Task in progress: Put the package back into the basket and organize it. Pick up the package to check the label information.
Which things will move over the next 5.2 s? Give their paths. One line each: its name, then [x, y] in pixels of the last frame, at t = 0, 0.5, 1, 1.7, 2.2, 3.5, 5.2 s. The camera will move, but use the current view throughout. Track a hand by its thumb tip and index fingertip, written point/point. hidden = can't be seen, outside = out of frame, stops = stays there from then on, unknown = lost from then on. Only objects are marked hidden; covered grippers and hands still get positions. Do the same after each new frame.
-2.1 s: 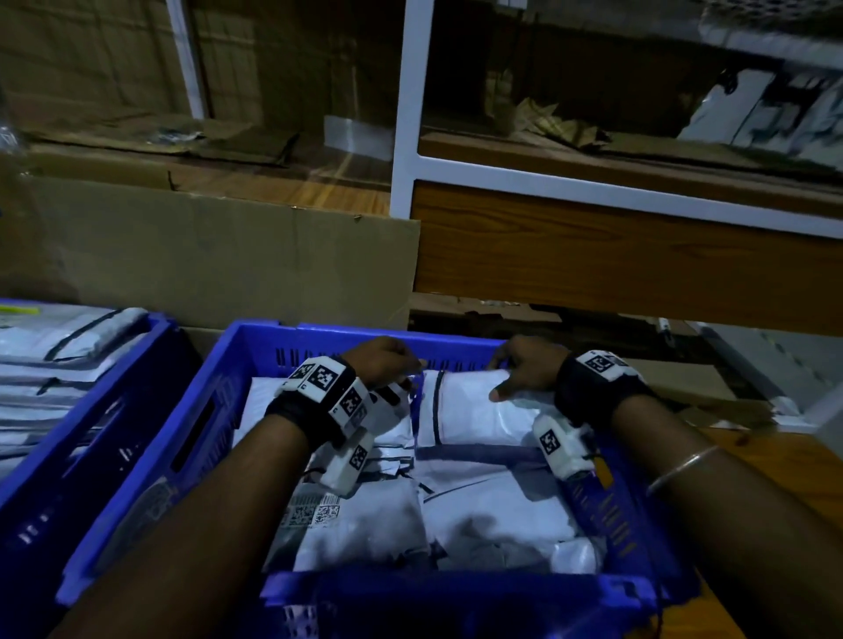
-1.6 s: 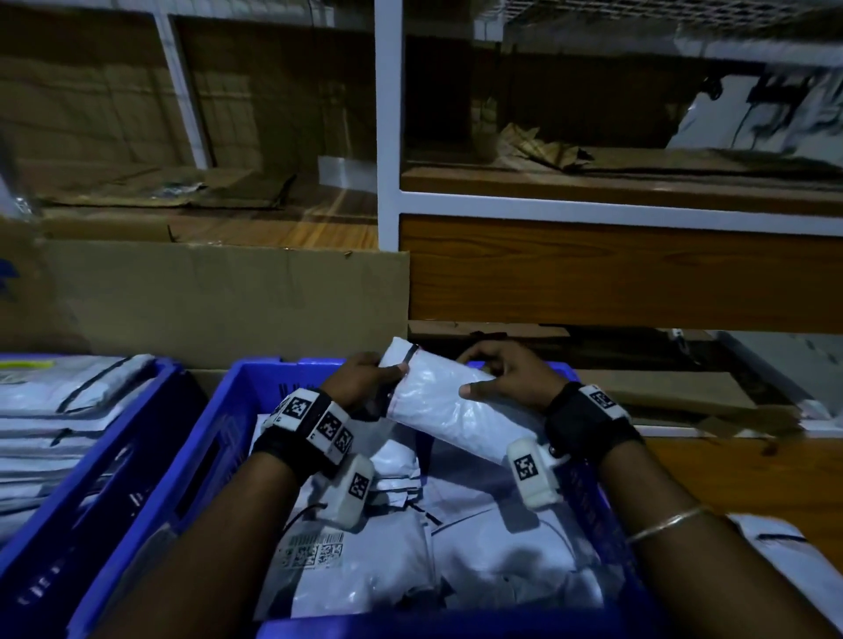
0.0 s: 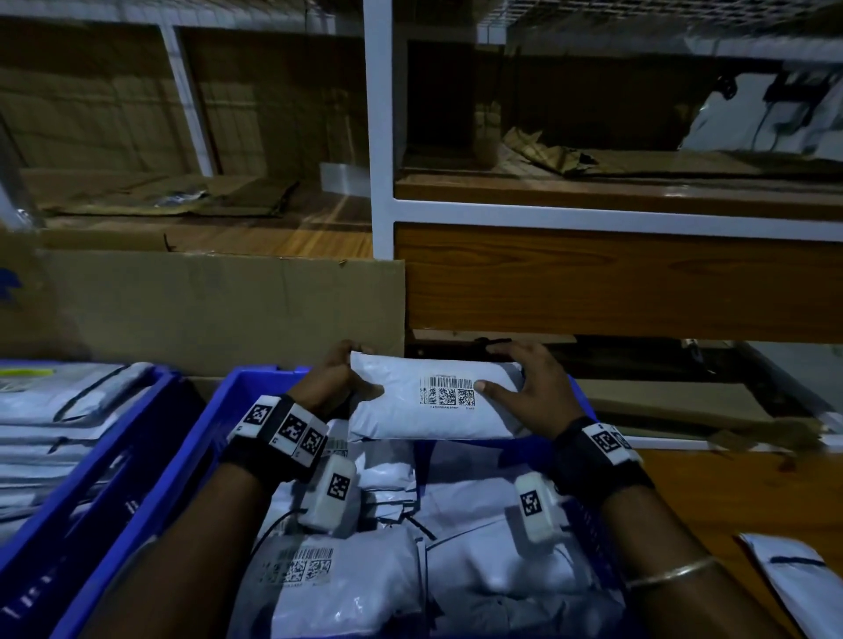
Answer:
white padded package with barcode label: [435, 398] [447, 379] [439, 386] [394, 390] [364, 413] [243, 459] [313, 490]
left hand: [378, 395]/[373, 359] [387, 374]/[372, 349] [366, 351]/[368, 361] [345, 345]/[347, 348] [330, 318]/[320, 336] [277, 373]/[268, 385] [386, 395]/[375, 409]
right hand: [478, 383]/[485, 349] [479, 373]/[490, 351] [501, 347]/[499, 352] [467, 388]/[480, 355] [436, 399]/[442, 375] [329, 463]/[322, 424] [474, 538]/[464, 516]

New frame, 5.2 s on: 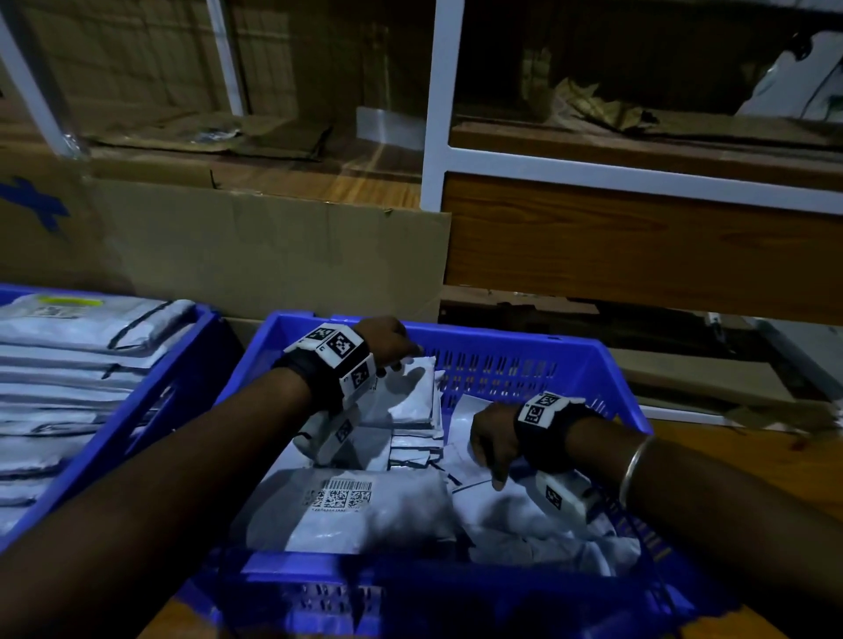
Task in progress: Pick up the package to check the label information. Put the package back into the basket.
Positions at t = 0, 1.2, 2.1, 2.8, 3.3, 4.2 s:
flat white package with barcode label: [498, 474] [500, 388] [433, 361] [367, 464] [346, 517] [337, 527]
left hand: [423, 347]/[411, 360] [459, 338]/[442, 331] [340, 307]/[338, 309] [235, 386]/[235, 372] [269, 380]/[244, 392] [276, 377]/[254, 389]
right hand: [497, 486]/[487, 466] [494, 355]/[476, 350] [502, 330]/[510, 339] [428, 417]/[417, 398] [404, 500]/[386, 453] [407, 541]/[347, 508]

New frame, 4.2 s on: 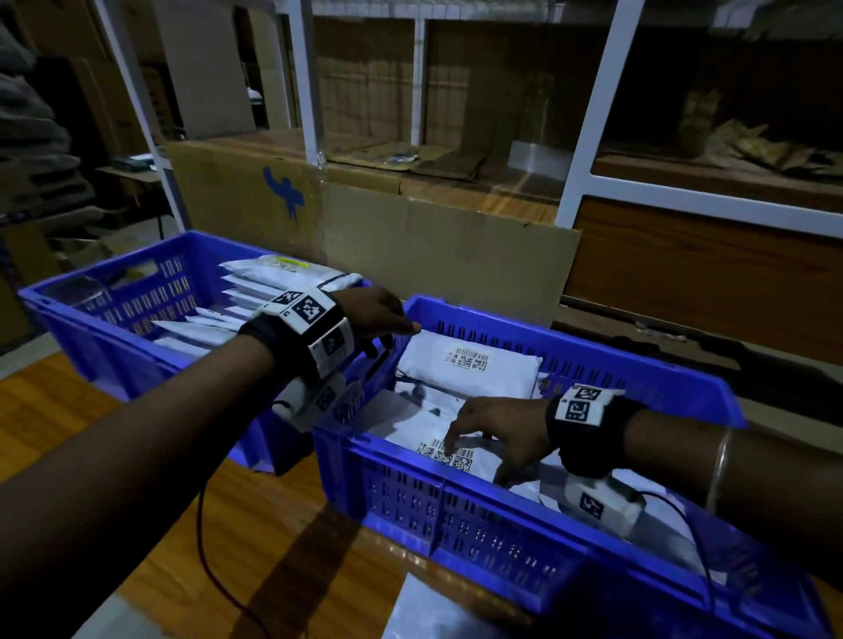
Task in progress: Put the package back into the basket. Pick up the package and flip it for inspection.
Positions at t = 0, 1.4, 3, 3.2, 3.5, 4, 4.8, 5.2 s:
flat white package with barcode label: [441, 448] [461, 450] stops
white package with yellow-striped label: hidden [583, 482] [583, 348] [553, 337] [545, 335] [540, 342] [567, 326] [580, 323]
left hand: [421, 327]/[403, 334] [520, 357]/[500, 363] [538, 269]/[530, 308] [521, 316]/[522, 315] [496, 325]/[485, 321] [479, 316]/[487, 297] [519, 278]/[513, 278] [526, 277]/[533, 277]
right hand: [491, 484]/[448, 446] [571, 485]/[567, 464] [598, 349]/[591, 334] [583, 350]/[571, 331] [569, 371]/[565, 343] [595, 345]/[609, 318] [617, 334]/[637, 319] [631, 337]/[650, 317]

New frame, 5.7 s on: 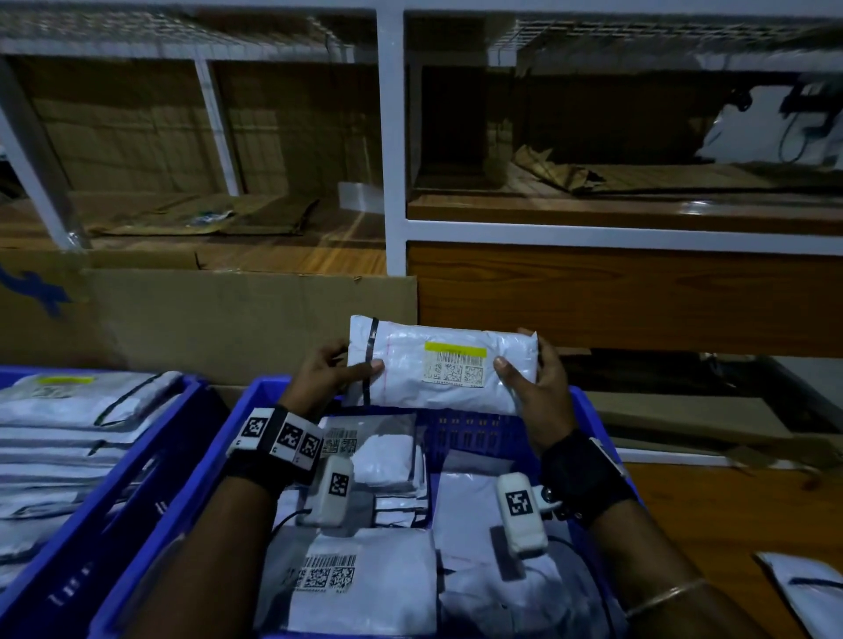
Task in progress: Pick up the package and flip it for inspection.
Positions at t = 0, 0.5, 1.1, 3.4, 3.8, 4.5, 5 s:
white package with yellow-striped label: [444, 368] [439, 361] [428, 367] [297, 458] [297, 458] [311, 472] [223, 424]
left hand: [377, 361]/[376, 347] [371, 366]/[373, 345] [369, 357]/[360, 328] [306, 417]/[308, 411] [321, 430]/[309, 428] [342, 420]/[328, 412] [417, 409]/[406, 403]
right hand: [491, 356]/[514, 333] [469, 384]/[515, 327] [493, 367]/[496, 356] [360, 447]/[359, 411] [369, 444]/[371, 407] [413, 429]/[415, 420] [479, 486]/[476, 472]

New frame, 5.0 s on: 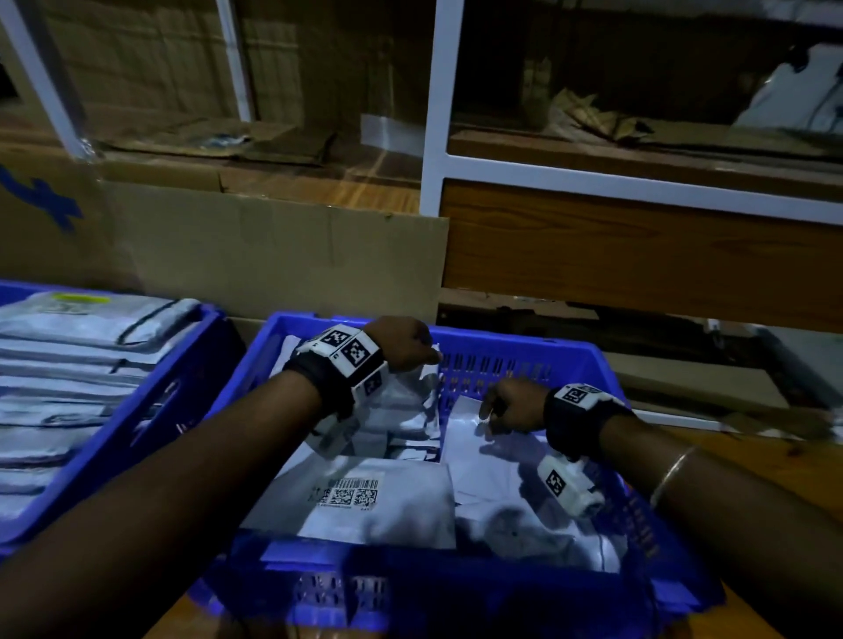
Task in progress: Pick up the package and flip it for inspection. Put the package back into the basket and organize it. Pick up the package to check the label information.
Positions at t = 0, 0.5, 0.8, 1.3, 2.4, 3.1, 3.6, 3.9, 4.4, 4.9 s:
thin white package with black stripe: [490, 464] [487, 453] [483, 457] [483, 463] [485, 404] [467, 358] [454, 328] [462, 285] [433, 334] [422, 344]
left hand: [442, 351]/[428, 346] [456, 343]/[447, 345] [451, 337]/[443, 340] [440, 342]/[432, 343] [468, 394]/[465, 360] [457, 328]/[461, 327] [429, 301]/[436, 304] [395, 256]/[425, 324] [398, 331]/[398, 310] [373, 318]/[377, 306]
right hand: [490, 430]/[487, 418] [488, 419]/[483, 395] [482, 427]/[477, 411] [481, 438]/[482, 434] [505, 360]/[492, 352] [503, 320]/[518, 263] [476, 352]/[479, 332] [500, 321]/[498, 309] [480, 373]/[468, 356] [468, 363]/[473, 349]

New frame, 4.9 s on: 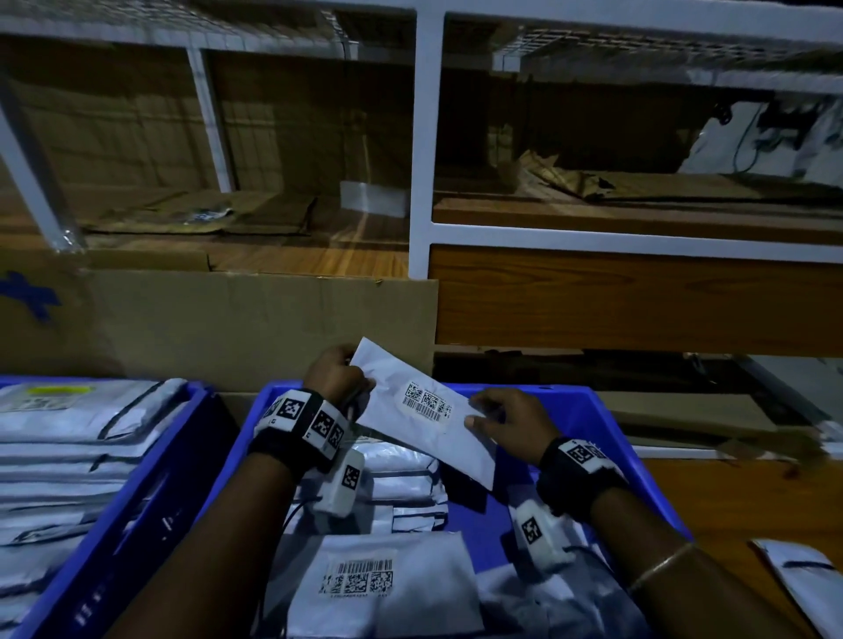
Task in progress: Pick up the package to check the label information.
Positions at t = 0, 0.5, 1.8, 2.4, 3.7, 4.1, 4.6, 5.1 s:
thin white package with black stripe: [424, 410] [425, 408] [481, 368] [423, 400] [362, 427] [358, 428] [366, 442] [378, 440]
left hand: [369, 383]/[372, 370] [369, 380]/[373, 365] [432, 385]/[432, 383] [372, 375]/[363, 361] [329, 417]/[321, 400] [317, 424]/[313, 407] [341, 440]/[317, 435] [344, 416]/[320, 427]
right hand: [468, 419]/[471, 403] [482, 427]/[494, 411] [510, 366]/[514, 347] [491, 395]/[491, 382] [371, 456]/[353, 412] [365, 452]/[352, 417] [382, 457]/[368, 415] [432, 428]/[425, 405]

